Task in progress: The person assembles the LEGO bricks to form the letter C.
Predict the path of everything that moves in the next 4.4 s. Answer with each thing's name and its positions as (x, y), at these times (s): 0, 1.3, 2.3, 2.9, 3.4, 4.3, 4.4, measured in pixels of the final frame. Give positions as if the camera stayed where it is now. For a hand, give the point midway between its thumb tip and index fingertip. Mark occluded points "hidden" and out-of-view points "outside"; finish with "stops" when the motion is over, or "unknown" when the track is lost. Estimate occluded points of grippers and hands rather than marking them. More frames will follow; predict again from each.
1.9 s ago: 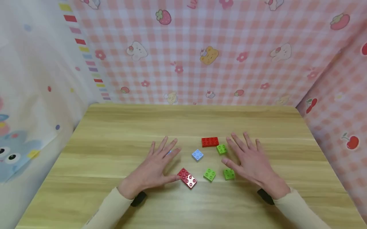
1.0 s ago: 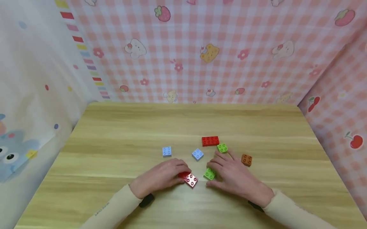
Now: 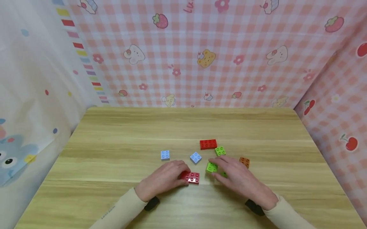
dark red 2x4 LEGO brick: (190, 178) (190, 177) (191, 176) (191, 176) (192, 176) (198, 176) (198, 176)
lime green 2x2 LEGO brick: (212, 167) (204, 168) (200, 174) (200, 174) (202, 174) (208, 173) (208, 174)
left hand: (188, 176) (185, 174) (185, 174) (186, 174) (187, 173) (177, 155) (175, 154)
right hand: (208, 165) (200, 165) (196, 172) (196, 172) (196, 171) (201, 172) (201, 172)

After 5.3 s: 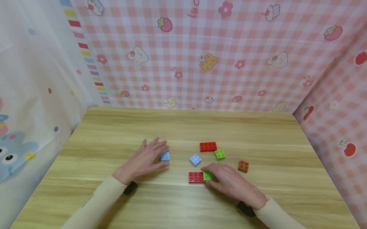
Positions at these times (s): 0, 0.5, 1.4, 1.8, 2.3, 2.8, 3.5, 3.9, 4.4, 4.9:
light blue 2x2 LEGO brick: (165, 156) (165, 157) (173, 161) (179, 164) (184, 169) (188, 174) stops
left hand: (169, 153) (166, 155) (175, 159) (180, 163) (185, 168) (188, 172) stops

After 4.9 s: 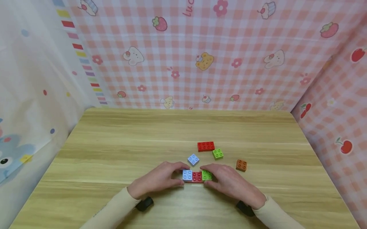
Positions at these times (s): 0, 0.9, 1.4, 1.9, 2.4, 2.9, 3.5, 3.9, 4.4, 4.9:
brown 2x2 LEGO brick: (241, 165) (241, 165) (241, 165) (241, 165) (241, 165) (242, 164) (239, 161) (237, 161) (229, 160) (221, 163)
right hand: (200, 173) (216, 170) (225, 170) (234, 164) (236, 162) (236, 162) (234, 160) (232, 158) (226, 159) (217, 160)

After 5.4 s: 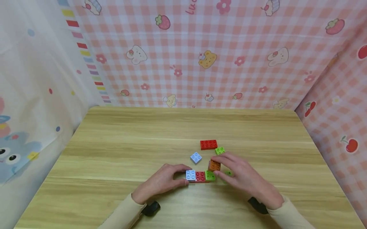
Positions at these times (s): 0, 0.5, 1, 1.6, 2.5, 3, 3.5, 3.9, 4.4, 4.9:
brown 2x2 LEGO brick: (214, 165) (206, 169) (198, 170) (191, 173) stops
right hand: (210, 164) (201, 168) (194, 169) (187, 172) (188, 172) (201, 168) (218, 170) (220, 174) (222, 175) (223, 172)

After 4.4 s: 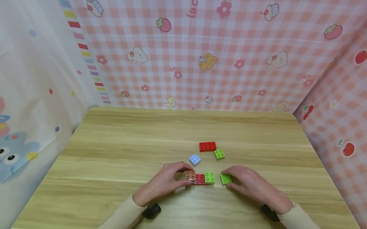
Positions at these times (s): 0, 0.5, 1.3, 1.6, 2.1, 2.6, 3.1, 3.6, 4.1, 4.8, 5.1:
lime green 2x2 LEGO brick: (226, 179) (227, 177) (223, 169) (221, 167) (218, 166) (214, 167) (207, 168) (201, 170) (196, 171) (192, 173) (192, 175)
right hand: (221, 177) (222, 174) (218, 167) (217, 165) (213, 164) (209, 165) (202, 167) (196, 169) (192, 170) (189, 172) (188, 174)

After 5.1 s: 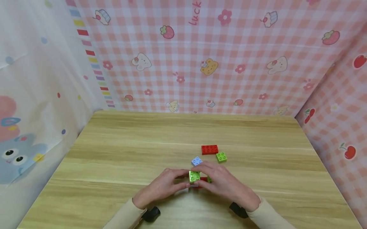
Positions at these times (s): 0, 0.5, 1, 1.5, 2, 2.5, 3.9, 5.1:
right hand: (191, 176) (190, 176) (191, 176) (191, 175) (191, 175) (193, 173) (199, 161) (194, 162)

